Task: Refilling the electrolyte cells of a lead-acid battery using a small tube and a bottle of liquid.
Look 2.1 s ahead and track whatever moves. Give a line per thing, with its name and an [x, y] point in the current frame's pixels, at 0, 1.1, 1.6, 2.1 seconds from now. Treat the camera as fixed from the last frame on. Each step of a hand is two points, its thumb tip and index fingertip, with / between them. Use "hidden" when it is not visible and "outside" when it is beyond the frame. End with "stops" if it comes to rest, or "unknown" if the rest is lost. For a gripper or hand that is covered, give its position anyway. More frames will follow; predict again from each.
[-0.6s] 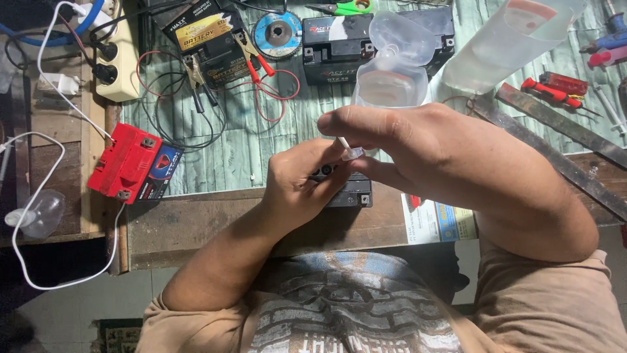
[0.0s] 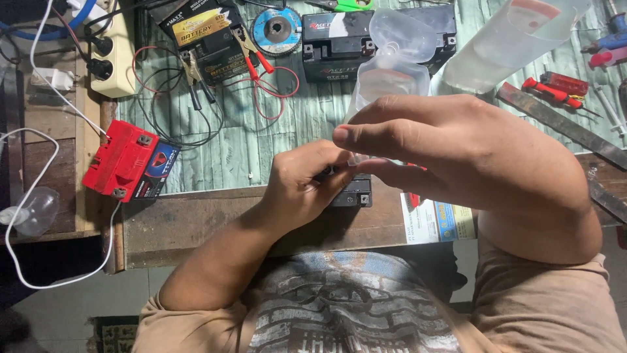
right hand: [359, 172]/[339, 140] [393, 135]/[343, 157] [377, 141]/[346, 156] [368, 161]/[344, 162]

